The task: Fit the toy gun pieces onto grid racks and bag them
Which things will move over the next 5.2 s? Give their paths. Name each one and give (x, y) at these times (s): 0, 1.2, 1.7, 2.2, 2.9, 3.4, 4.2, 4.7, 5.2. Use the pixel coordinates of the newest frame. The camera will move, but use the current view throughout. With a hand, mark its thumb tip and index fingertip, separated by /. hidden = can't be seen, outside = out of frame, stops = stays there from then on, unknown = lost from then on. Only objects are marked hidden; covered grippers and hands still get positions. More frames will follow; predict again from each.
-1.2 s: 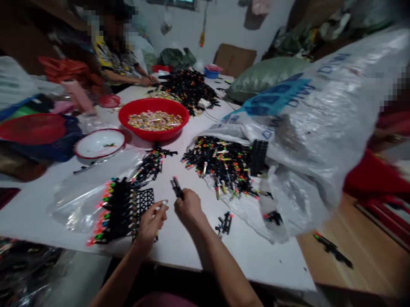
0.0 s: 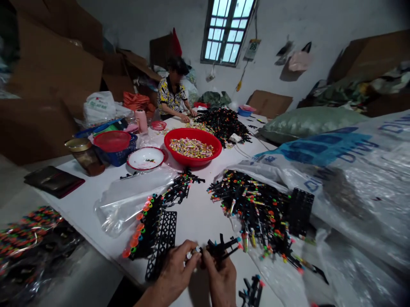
handful of small yellow and white tubes: (192, 253) hidden (189, 232) (195, 234) (205, 237) (192, 240) (172, 245) (186, 241) (187, 252)
black toy gun with neon tips: hidden (192, 177) (200, 221) (235, 228) (231, 246) (223, 241) hidden hidden hidden
black toy gun with neon tips: hidden hidden hidden hidden (187, 216) (187, 216) (198, 226) (210, 241) (218, 243)
right hand: (205, 249)/(204, 253) (199, 179)/(197, 176) (199, 228)/(202, 220) (223, 228)/(223, 230) (214, 241)/(211, 244) (208, 241)/(207, 247) (200, 234)/(201, 225) (198, 242)/(197, 245) (195, 245)/(196, 252)

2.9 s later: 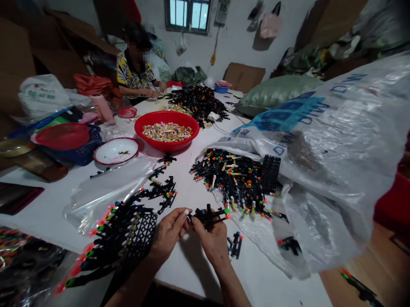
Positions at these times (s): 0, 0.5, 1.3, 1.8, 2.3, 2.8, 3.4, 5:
handful of small yellow and white tubes: (188, 215) (176, 221) (158, 229) (169, 223) (171, 232) hidden hidden hidden
black toy gun with neon tips: (167, 200) (167, 200) (180, 207) (187, 217) (193, 218) hidden hidden hidden
black toy gun with neon tips: hidden hidden hidden hidden (164, 188) (165, 186) (191, 206) (225, 226)
left hand: (186, 213)/(190, 212) (186, 227)/(191, 223) (163, 228)/(163, 220) (170, 224)/(173, 222) (175, 232)/(178, 226) (168, 224)/(172, 212) (162, 186)/(165, 183) (171, 185)/(170, 178)
right hand: (194, 216)/(192, 220) (189, 217)/(190, 222) (184, 213)/(185, 205) (180, 221)/(180, 224) (177, 224)/(179, 230) (182, 184)/(174, 176) (187, 211)/(185, 212) (210, 231)/(207, 223)

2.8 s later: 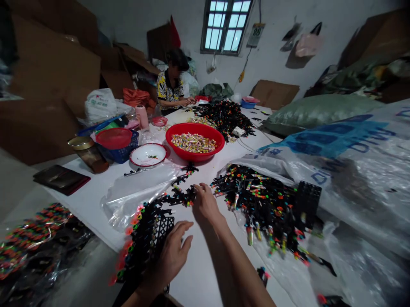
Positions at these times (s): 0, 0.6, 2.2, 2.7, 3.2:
black toy gun with neon tips: (190, 195) (214, 222) (253, 256) (249, 245) (260, 259)
left hand: (188, 235)/(193, 224) (184, 195)/(187, 192) (194, 196)/(193, 188) (220, 231)/(218, 228) (222, 236)/(226, 238)
right hand: (205, 196)/(197, 187) (208, 227)/(205, 226) (234, 256)/(229, 246) (230, 238)/(224, 233) (234, 245)/(229, 240)

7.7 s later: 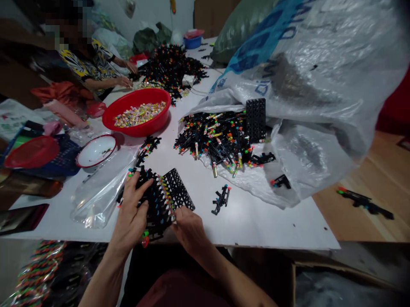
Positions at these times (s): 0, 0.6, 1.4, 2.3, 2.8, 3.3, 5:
black grid rack with rows of toy guns: (165, 199) (147, 204) (150, 212) (153, 208) (157, 212) (158, 212) (155, 220)
black toy gun with neon tips: hidden (194, 150) (169, 172) hidden hidden hidden hidden
black toy gun with neon tips: hidden hidden hidden hidden hidden (197, 158) (171, 189)
left hand: (148, 198)/(154, 180) (109, 183)/(105, 172) (153, 160)/(151, 156) (145, 171)/(152, 165) (143, 177)/(148, 171) (144, 178)/(152, 173) (148, 175)/(153, 178)
right hand: (175, 223)/(174, 220) (191, 162)/(191, 155) (161, 180)/(162, 178) (181, 172)/(184, 170) (170, 174)/(174, 174) (184, 166)/(190, 169) (169, 191)/(173, 188)

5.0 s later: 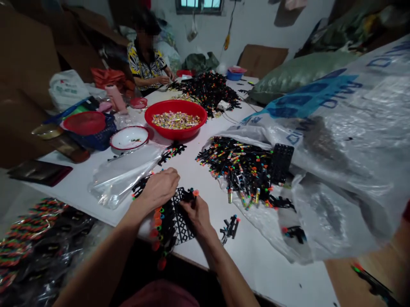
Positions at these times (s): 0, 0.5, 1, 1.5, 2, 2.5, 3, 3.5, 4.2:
black grid rack with rows of toy guns: (174, 222) (173, 218) (172, 216) (178, 215) (179, 213) (173, 219) (176, 229) (162, 221) (172, 215)
black toy gun with neon tips: hidden hidden hidden hidden (202, 192) (192, 178) (208, 188) hidden hidden
left hand: (179, 177)/(178, 181) (177, 176)/(177, 181) (188, 182)/(179, 179) (181, 180)/(180, 180) (182, 175)/(180, 175) (182, 178)/(180, 183) (195, 183)/(182, 189) (183, 182)/(179, 183) (181, 180)/(178, 182)
right hand: (188, 198)/(191, 197) (178, 197)/(181, 196) (177, 194)/(181, 196) (210, 179)/(206, 175) (211, 185)/(208, 184) (185, 202)/(187, 200) (183, 202)/(188, 208) (177, 204)/(176, 199) (225, 192)/(230, 189)

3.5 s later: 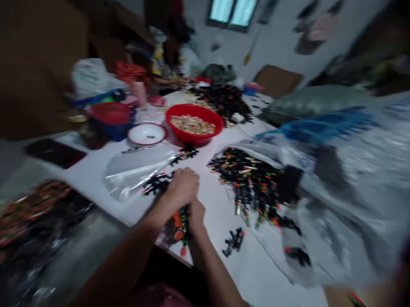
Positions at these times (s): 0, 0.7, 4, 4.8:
black grid rack with rows of toy guns: (181, 222) (192, 218) (189, 222) (187, 217)
left hand: (205, 187)/(200, 188) (206, 186)/(199, 187) (210, 199)/(209, 191) (203, 190)/(201, 191)
right hand: (191, 207)/(191, 202) (238, 204)/(242, 202) (189, 211)/(187, 207) (193, 211)/(190, 206)

